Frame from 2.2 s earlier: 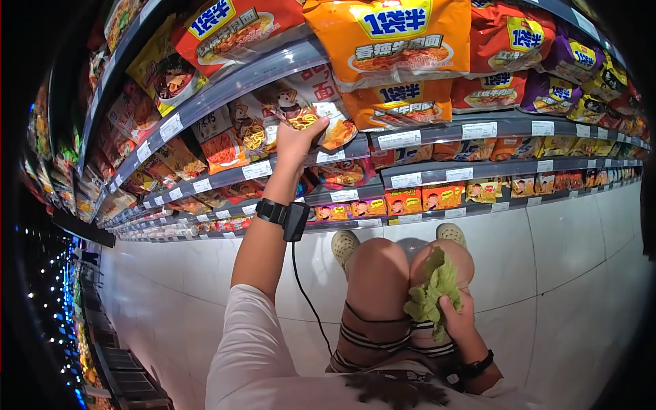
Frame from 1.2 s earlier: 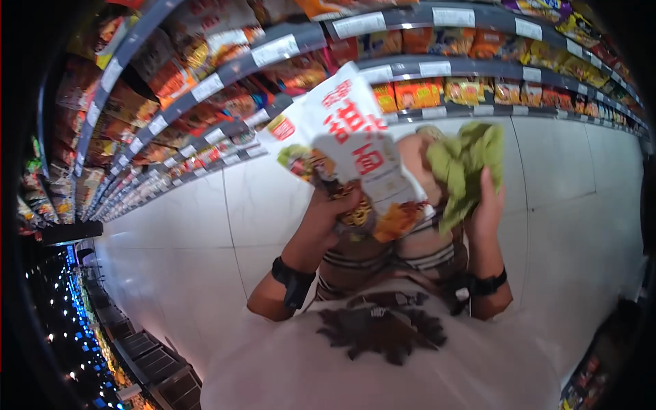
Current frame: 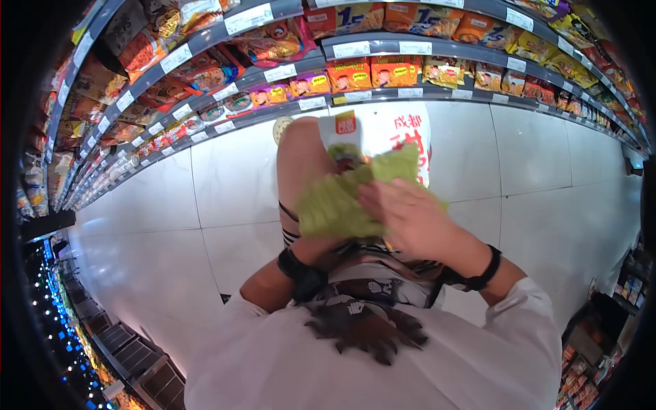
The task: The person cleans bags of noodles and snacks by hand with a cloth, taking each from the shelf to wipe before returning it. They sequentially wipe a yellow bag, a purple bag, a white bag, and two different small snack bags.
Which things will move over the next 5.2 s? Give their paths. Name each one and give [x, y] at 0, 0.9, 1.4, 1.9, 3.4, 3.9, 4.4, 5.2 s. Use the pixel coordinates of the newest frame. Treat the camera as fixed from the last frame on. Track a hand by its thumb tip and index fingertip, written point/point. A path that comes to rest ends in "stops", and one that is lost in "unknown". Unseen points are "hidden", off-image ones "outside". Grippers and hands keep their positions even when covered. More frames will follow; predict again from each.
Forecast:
green cleaning cloth: [354, 197] [425, 182] [427, 164] [433, 177] [410, 168] [423, 166] [406, 163] [375, 154]
white noodle bag with red characters: [381, 143] [349, 103] [203, 20] outside outside stops
left hand: [374, 200]/[375, 187] [369, 164]/[367, 150] [235, 60]/[217, 49] outside [229, 1]/outside [262, 51]/[261, 42] [212, 143]/[213, 134] [236, 113]/[233, 109]
right hand: [397, 211]/[383, 182] [433, 183]/[401, 164] [469, 172]/[442, 146] [473, 184]/[450, 159] [451, 172]/[428, 149] [465, 175]/[439, 155] [444, 160]/[422, 144] [404, 146]/[385, 136]

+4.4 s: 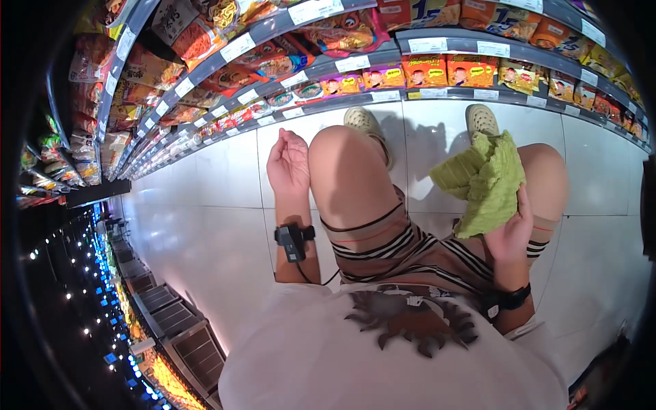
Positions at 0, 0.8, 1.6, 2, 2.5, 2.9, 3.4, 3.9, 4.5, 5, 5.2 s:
green cleaning cloth: [484, 182] [453, 168] [443, 166] [437, 158] [445, 156] [447, 155] [452, 155] [461, 163] [462, 184] [406, 201] [413, 186]
small purple snack bag: [343, 85] [343, 85] [343, 85] [343, 85] [343, 85] [345, 81] [344, 86] [330, 125] [449, 236] [425, 179] [404, 217]
left hand: [281, 138]/[283, 128] [307, 107]/[304, 103] [314, 99]/[318, 95] [328, 100]/[322, 94] [334, 88]/[323, 90] [342, 81]/[336, 81] [338, 86]/[336, 85] [315, 131]/[323, 124] [450, 213]/[459, 195] [409, 217]/[413, 191] [398, 209]/[408, 188]
right hand: [521, 186]/[501, 165] [484, 164]/[465, 149] [469, 158]/[451, 146] [458, 156]/[437, 147] [462, 154]/[442, 149] [463, 153]/[442, 145] [466, 152]/[448, 142] [483, 165]/[471, 148] [464, 237]/[470, 203] [421, 249]/[419, 222] [427, 235]/[426, 209]

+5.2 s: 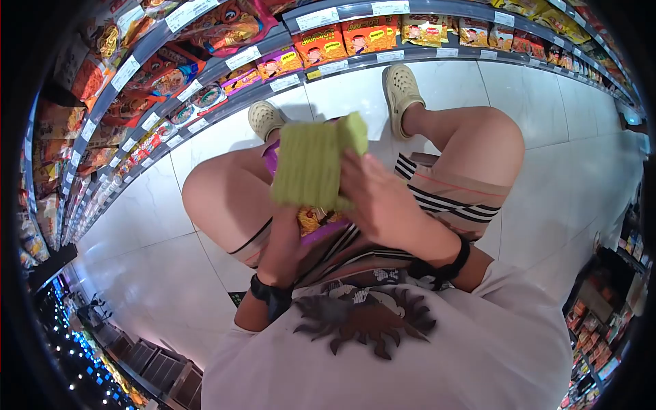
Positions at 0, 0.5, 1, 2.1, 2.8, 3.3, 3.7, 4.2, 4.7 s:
green cleaning cloth: [316, 164] [318, 151] [319, 146] [356, 131] [339, 150] [364, 166] [370, 136] [380, 133] [381, 131]
small purple snack bag: [313, 200] [308, 183] [290, 147] [306, 200] [260, 165] [190, 157] [224, 119] [235, 86] [237, 84]
left hand: [307, 193]/[314, 168] [296, 184]/[299, 155] [283, 170]/[286, 149] [349, 191]/[345, 157] [281, 176]/[292, 146] [187, 154]/[195, 137] [208, 122]/[210, 116] [208, 86]/[211, 83] [231, 97]/[227, 95]
right hand: [346, 212]/[337, 184] [351, 214]/[343, 177] [343, 214]/[335, 182] [378, 195]/[346, 182] [361, 204]/[345, 183] [376, 155]/[363, 148] [396, 121]/[389, 116] [403, 111]/[399, 103] [408, 116]/[425, 90]

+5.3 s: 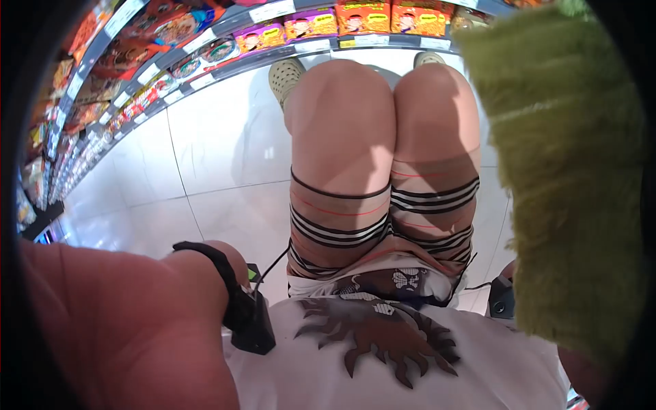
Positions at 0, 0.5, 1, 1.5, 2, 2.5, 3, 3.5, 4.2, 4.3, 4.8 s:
green cleaning cloth: [564, 174] [561, 180] [497, 139] [450, 127] [450, 114] [476, 124] [519, 164] [484, 145] [517, 155] [481, 172] [452, 127]
small purple snack bag: [311, 25] [311, 25] [311, 25] [311, 25] [314, 24] [299, 44] [355, 133] [414, 166] [431, 160] [418, 197] [385, 174]
left hand: [98, 350]/[48, 277] [130, 335]/[118, 315] [243, 83]/[254, 53] [300, 43]/[288, 32] [313, 27]/[301, 29] [279, 49]/[288, 47] [333, 193]/[356, 148] [397, 168]/[422, 148] [418, 154]/[425, 138] [421, 155]/[422, 133] [431, 227]/[430, 147]
right hand: [546, 209]/[585, 192] [553, 183]/[594, 171] [546, 188]/[588, 169] [457, 152]/[456, 138] [458, 141]/[456, 131] [514, 128]/[511, 96] [551, 174]/[536, 134] [449, 206]/[449, 172] [525, 185]/[511, 126] [483, 235]/[481, 159] [432, 199]/[445, 137]

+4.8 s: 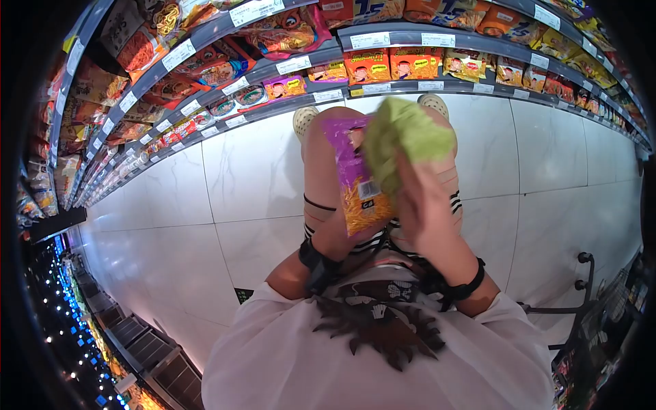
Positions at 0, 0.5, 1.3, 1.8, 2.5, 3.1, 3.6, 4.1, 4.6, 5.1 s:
green cleaning cloth: [406, 141] [358, 171] [410, 172] [413, 162] [419, 156] [429, 159] [443, 163] [506, 159] [424, 174] [450, 156]
small purple snack bag: [359, 174] [358, 138] [273, 119] [327, 71] [321, 76] stops
small orange snack bag: [367, 67] [367, 67] [367, 67] [367, 67] [367, 67] [370, 67] [371, 82] [388, 102] [437, 166] [421, 165]
left hand: [395, 211]/[391, 156] [396, 202]/[395, 157] [256, 126]/[263, 120] [317, 67]/[319, 66] [351, 76]/[351, 79] [361, 64]/[358, 64] [360, 70]/[365, 74] [360, 102]/[385, 97] [409, 145]/[417, 135] [395, 138]/[412, 129]
right hand: [399, 195]/[401, 148] [370, 221]/[359, 201] [432, 180]/[429, 177] [434, 166]/[431, 166] [433, 160]/[442, 167] [442, 163]/[446, 165] [463, 166]/[464, 168] [531, 175]/[516, 147] [429, 216]/[434, 208] [434, 186]/[440, 172]

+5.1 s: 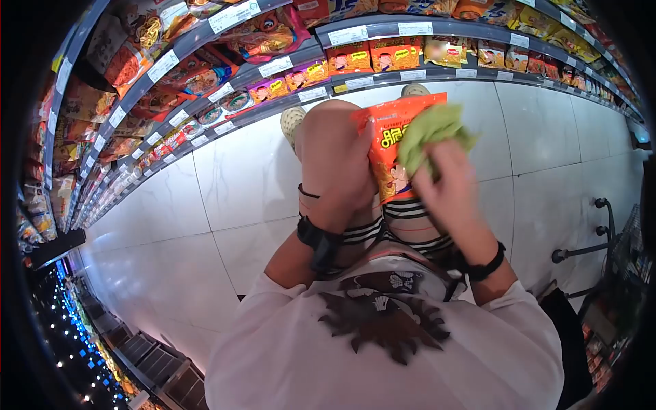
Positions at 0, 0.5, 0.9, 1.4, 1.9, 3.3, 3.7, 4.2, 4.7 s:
green cleaning cloth: [433, 135] [458, 168] [422, 231] [434, 174] [434, 163] [436, 162] [455, 165] [463, 183] [495, 180]
small orange snack bag: [404, 146] [404, 145] [388, 152] [292, 65] [352, 64] [349, 63] [350, 54] stops
small orange snack bag: [396, 54] [396, 54] [396, 54] [396, 54] [396, 54] [396, 54] [396, 54] [406, 61] [422, 68]
left hand: [374, 122]/[391, 112] [362, 114]/[389, 112] [336, 107]/[361, 102] [282, 65]/[279, 60] [334, 60]/[337, 58] [341, 71]/[336, 80] [390, 61]/[385, 64] [399, 56]/[393, 59] [413, 55]/[420, 65]
right hand: [420, 167]/[425, 152] [456, 145]/[459, 132] [407, 156]/[399, 135] [455, 181]/[449, 154] [456, 172]/[447, 157] [460, 169]/[459, 161] [474, 162]/[472, 161] [491, 189]/[483, 179] [524, 185]/[505, 168]

